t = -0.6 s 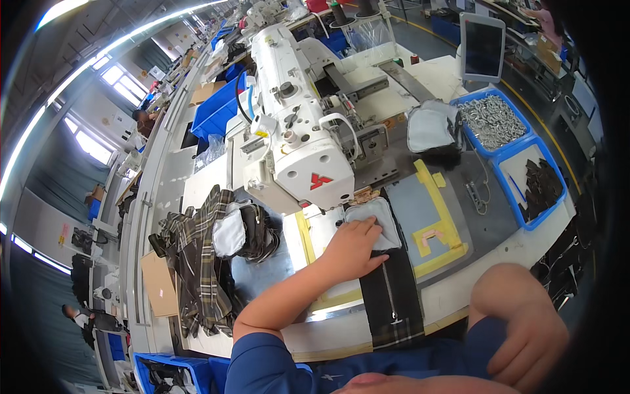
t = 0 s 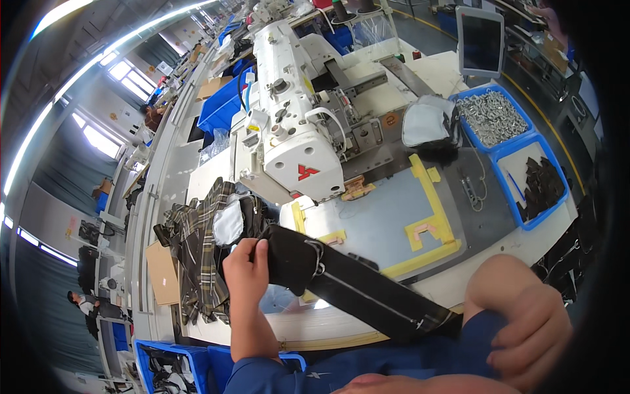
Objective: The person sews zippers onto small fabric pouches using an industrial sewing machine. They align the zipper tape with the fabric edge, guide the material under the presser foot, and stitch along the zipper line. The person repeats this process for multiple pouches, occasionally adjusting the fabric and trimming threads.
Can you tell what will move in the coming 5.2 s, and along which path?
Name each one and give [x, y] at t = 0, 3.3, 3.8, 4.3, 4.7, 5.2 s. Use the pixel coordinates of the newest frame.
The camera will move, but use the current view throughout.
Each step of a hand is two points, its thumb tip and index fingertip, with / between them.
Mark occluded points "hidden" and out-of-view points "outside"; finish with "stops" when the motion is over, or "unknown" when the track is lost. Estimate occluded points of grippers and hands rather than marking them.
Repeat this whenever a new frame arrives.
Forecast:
black zippered pouch panel with plaid section: [345, 283] [327, 286] [323, 285] [324, 278] [319, 284] [320, 285]
left hand: [268, 241]/[262, 245] [364, 332]/[366, 328] [362, 331]/[365, 329] [355, 329]/[358, 324] [342, 332]/[354, 327] [343, 335]/[354, 328]

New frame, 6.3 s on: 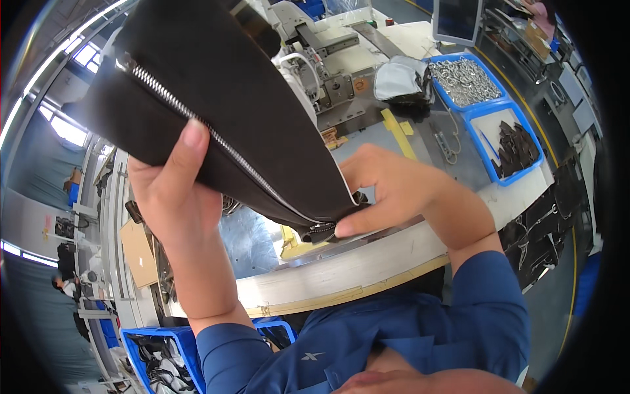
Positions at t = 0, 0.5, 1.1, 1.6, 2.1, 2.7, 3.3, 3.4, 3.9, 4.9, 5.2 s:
black zippered pouch panel with plaid section: [241, 148] [265, 177] [332, 206] [324, 194] [331, 185] [331, 181] [324, 189] [324, 189] [324, 184] [312, 199] [311, 200]
left hand: [178, 135]/[174, 91] [208, 127]/[206, 97] [308, 163]/[310, 152] [319, 169]/[319, 162] [329, 196]/[325, 176] [316, 196]/[292, 201] [318, 222]/[329, 215] [318, 222]/[329, 215] [315, 217]/[324, 217] [319, 222]/[317, 235] [318, 223]/[317, 235]
right hand: [344, 240]/[323, 209] [330, 268]/[308, 243] [344, 214]/[343, 192] [309, 130]/[306, 120] [328, 188]/[321, 164] [324, 194]/[328, 153] [326, 202]/[320, 177] [324, 203]/[317, 177] [313, 194]/[311, 167] [337, 203]/[326, 199] [337, 207]/[327, 200]

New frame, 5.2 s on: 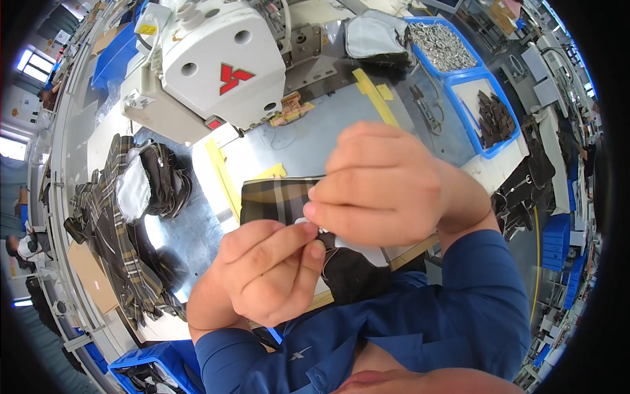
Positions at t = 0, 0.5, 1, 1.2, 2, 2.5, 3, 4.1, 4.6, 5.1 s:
black zippered pouch panel with plaid section: [293, 207] [323, 235] [304, 231] [303, 226] [312, 230] [333, 227] [327, 236] [320, 205] [333, 209] [336, 205]
left hand: [306, 236]/[310, 255] [300, 236]/[296, 235] [279, 260]/[277, 231] [272, 243]/[278, 231] [292, 238]/[295, 235] [307, 211]/[295, 183] [305, 198]/[302, 188] [288, 134]/[286, 127] [309, 170]/[278, 135] [321, 184]/[296, 131]
right hand: [334, 214]/[323, 208] [333, 217]/[325, 201] [338, 232]/[331, 228] [338, 231]/[331, 227] [339, 237]/[334, 231] [316, 198]/[317, 183] [322, 203]/[319, 191] [302, 140]/[292, 133] [314, 133]/[331, 128] [313, 131]/[329, 124]

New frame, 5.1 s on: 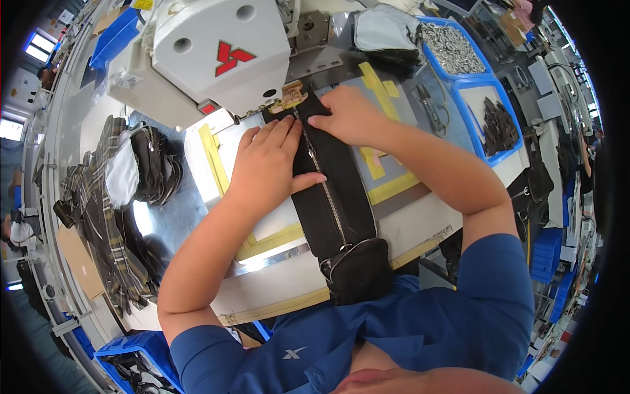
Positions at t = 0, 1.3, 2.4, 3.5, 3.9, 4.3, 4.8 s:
black zippered pouch panel with plaid section: [332, 202] [330, 188] [326, 200] [335, 184] stops
left hand: [318, 179]/[295, 122] [318, 192]/[302, 123] [308, 186]/[301, 124] [323, 192]/[320, 148] stops
right hand: [313, 123]/[330, 117] [315, 172]/[307, 131] [477, 94]/[480, 92] [317, 115]/[311, 107] [317, 131]/[308, 121] stops

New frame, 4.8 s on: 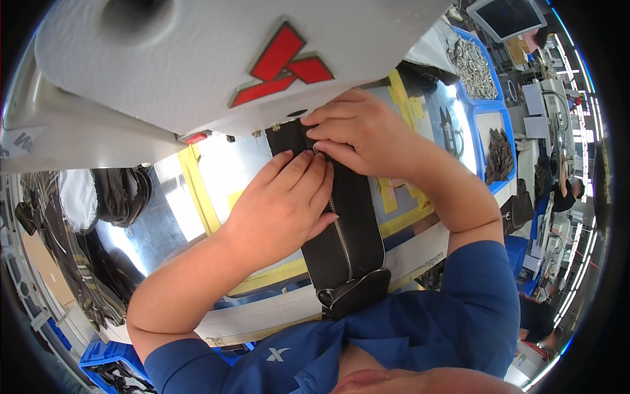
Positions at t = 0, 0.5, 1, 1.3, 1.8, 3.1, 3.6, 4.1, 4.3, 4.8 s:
black zippered pouch panel with plaid section: [343, 217] [338, 216] [333, 219] [332, 219] [316, 223] [318, 224] [341, 223] [335, 214] stops
small dark fabric tab: [301, 124] [295, 127] [302, 128] [303, 127] [284, 128] hidden hidden hidden hidden hidden
left hand: [326, 218]/[329, 168] [318, 198]/[306, 142] [313, 200]/[298, 143] [317, 204]/[297, 142] [310, 202]/[279, 141] [315, 204]/[283, 138] [330, 240]/[312, 160] [316, 207]/[299, 144] [315, 203]/[308, 159] [317, 202]/[311, 161]
right hand: [323, 146]/[316, 136] [321, 146]/[313, 135] [330, 156]/[323, 142] [324, 156]/[323, 140] [309, 158]/[300, 136] [523, 312]/[524, 265] [442, 334]/[441, 311] unknown

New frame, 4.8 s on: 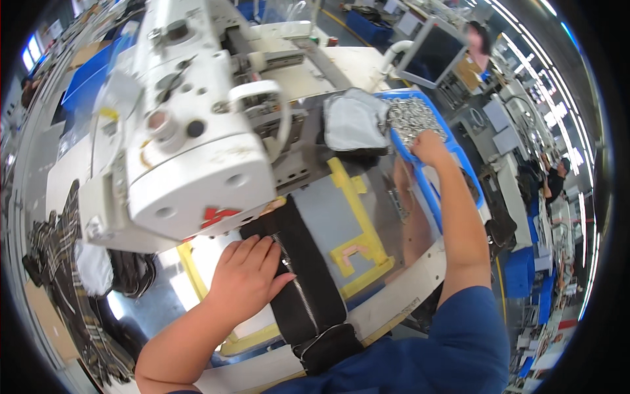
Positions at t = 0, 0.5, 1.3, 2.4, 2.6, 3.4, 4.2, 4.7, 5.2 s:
black zippered pouch panel with plaid section: [303, 288] [304, 293] [305, 293] [303, 292] [304, 292] [304, 292] [286, 299] stops
small metal ring: hidden [288, 224] [273, 231] hidden hidden hidden hidden hidden hidden
left hand: [287, 277]/[276, 246] [289, 277]/[275, 243] [288, 280]/[274, 241] [288, 275]/[271, 233] [287, 271]/[271, 232] [283, 267]/[270, 232] [267, 262]/[250, 241] [276, 273]/[251, 234] [286, 290]/[244, 234]
right hand: [412, 147]/[418, 149] [298, 231]/[300, 223] [286, 234]/[281, 225] [289, 231]/[283, 224] [288, 229]/[284, 224] [286, 229]/[280, 219] [274, 229]/[268, 224] [268, 244]/[264, 225] [272, 274]/[264, 225]

